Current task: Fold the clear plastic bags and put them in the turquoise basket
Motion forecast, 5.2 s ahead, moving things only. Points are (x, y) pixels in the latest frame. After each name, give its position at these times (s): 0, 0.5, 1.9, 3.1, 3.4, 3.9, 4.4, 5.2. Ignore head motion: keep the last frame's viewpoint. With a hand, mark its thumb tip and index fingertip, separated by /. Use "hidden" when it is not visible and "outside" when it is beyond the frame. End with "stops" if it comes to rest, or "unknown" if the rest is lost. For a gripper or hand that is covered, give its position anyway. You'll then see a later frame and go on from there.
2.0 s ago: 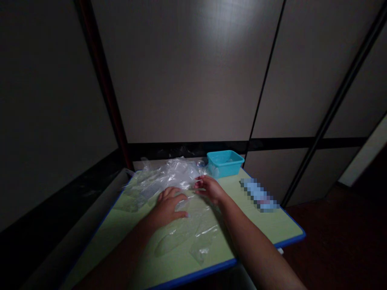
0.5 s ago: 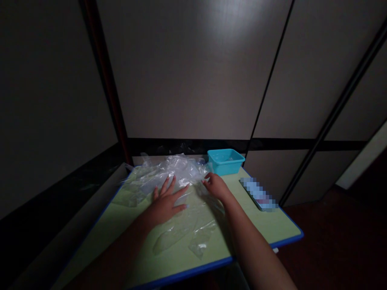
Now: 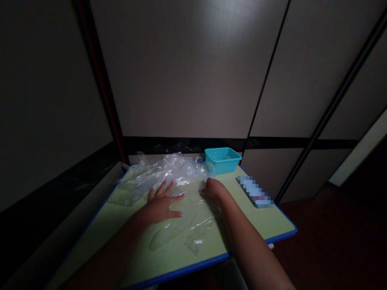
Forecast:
clear plastic bag: (188, 216) (193, 213) (192, 211) (190, 209) (190, 208) (193, 207) (195, 210) (199, 207)
left hand: (180, 217)/(184, 196) (189, 213)/(190, 203) (186, 203)/(190, 199) (183, 204)/(188, 199) (181, 207)/(189, 198) (183, 209)/(194, 199) (184, 210)/(194, 202) (193, 215)/(200, 201)
right hand: (203, 192)/(207, 187) (204, 193)/(206, 188) (197, 217)/(197, 213) (199, 208)/(198, 215) (200, 213)/(201, 209) (209, 216)/(209, 214) (210, 220)/(215, 222) (221, 215)/(223, 217)

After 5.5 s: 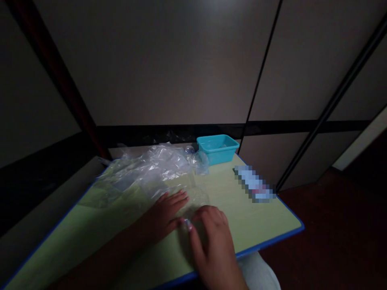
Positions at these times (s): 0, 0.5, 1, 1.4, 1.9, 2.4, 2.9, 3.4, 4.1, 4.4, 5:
clear plastic bag: (185, 208) (187, 208) (188, 206) (191, 204) (192, 206) (192, 205) (192, 205) (176, 216) (185, 215) (185, 213) (188, 209)
left hand: (181, 218)/(190, 201) (175, 207)/(182, 190) (173, 217)/(180, 192) (171, 214)/(176, 185) (172, 210)/(176, 186) (176, 212)/(179, 188) (180, 213)/(181, 187) (159, 185)/(152, 168) (176, 215)/(183, 189) (179, 231)/(193, 210) (179, 236)/(190, 205)
right hand: (193, 227)/(191, 222) (167, 254)/(176, 218) (169, 250)/(181, 218) (185, 281)/(189, 224) (176, 270)/(179, 222) (181, 262)/(178, 221) (185, 285)/(188, 218) (198, 255)/(204, 207) (202, 277)/(197, 235) (211, 262)/(208, 227) (199, 259)/(196, 229)

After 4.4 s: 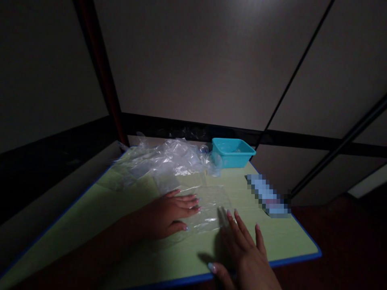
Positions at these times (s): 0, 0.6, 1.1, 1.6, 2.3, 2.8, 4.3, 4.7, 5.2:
clear plastic bag: (196, 211) (199, 207) (200, 205) (203, 204) (205, 211) (207, 213) (215, 210) (217, 220) (212, 221)
left hand: (189, 228)/(205, 210) (188, 233)/(201, 204) (191, 238)/(205, 206) (195, 244)/(208, 207) (194, 244)/(212, 218) (189, 236)/(207, 229) (193, 202)/(186, 210) (193, 213)/(184, 219) (194, 210)/(183, 218)
right hand: (217, 267)/(217, 230) (206, 261)/(205, 229) (212, 245)/(211, 223) (206, 251)/(203, 219) (201, 257)/(197, 228) (217, 256)/(206, 235) (247, 227)/(244, 221) (254, 229)/(250, 238) (248, 223)/(248, 214)

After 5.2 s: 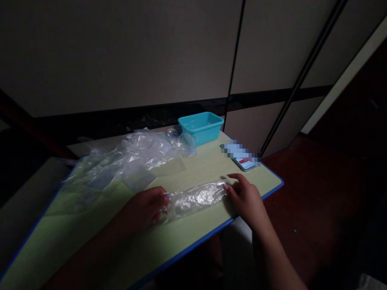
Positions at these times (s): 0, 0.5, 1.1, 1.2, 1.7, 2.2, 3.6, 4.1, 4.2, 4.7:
left hand: (173, 197)/(165, 208) (168, 199)/(162, 208) (168, 198)/(161, 208) (167, 198)/(160, 207) (167, 192)/(164, 190) (189, 231)/(198, 206) (176, 200)/(163, 205) (170, 198)/(167, 202) (170, 196)/(167, 201) (171, 192)/(165, 192)
right hand: (227, 187)/(226, 179) (229, 187)/(226, 176) (230, 189)/(225, 182) (229, 189)/(226, 183) (230, 188)/(226, 183) (226, 188)/(225, 181) (224, 191)/(221, 189) stops

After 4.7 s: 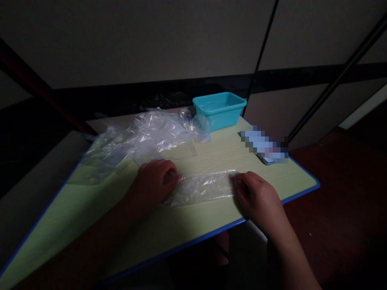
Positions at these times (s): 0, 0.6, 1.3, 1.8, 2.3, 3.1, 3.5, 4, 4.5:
clear plastic bag: (201, 188) (200, 187) (212, 178) (204, 178) (200, 173) (200, 177) (182, 173) (181, 178) (185, 178)
left hand: (179, 177)/(173, 177) (196, 218)/(209, 195) (194, 220)/(208, 197) (196, 217)/(212, 191) (195, 222)/(203, 197) (194, 221)/(203, 185) (186, 214)/(194, 183) (171, 201)/(164, 191) (165, 200)/(163, 196)
right hand: (240, 187)/(232, 182) (243, 188)/(232, 175) (190, 222)/(196, 180) (223, 199)/(234, 174) (186, 192)/(185, 165) (223, 165)/(221, 150) (176, 169)/(170, 156) unknown

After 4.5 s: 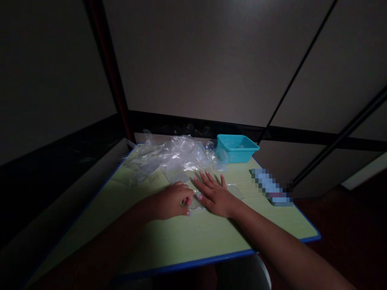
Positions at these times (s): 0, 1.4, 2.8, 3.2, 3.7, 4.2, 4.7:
left hand: (188, 213)/(188, 209) (196, 199)/(205, 179) (218, 215)/(218, 189) (216, 217)/(208, 190) (206, 215)/(205, 192) (205, 203)/(206, 186) (201, 203)/(205, 187)
right hand: (198, 198)/(194, 180) (202, 200)/(194, 182) (207, 195)/(205, 175) (205, 190)/(203, 175) (205, 191)/(202, 175) (205, 190)/(202, 175) (213, 191)/(211, 175)

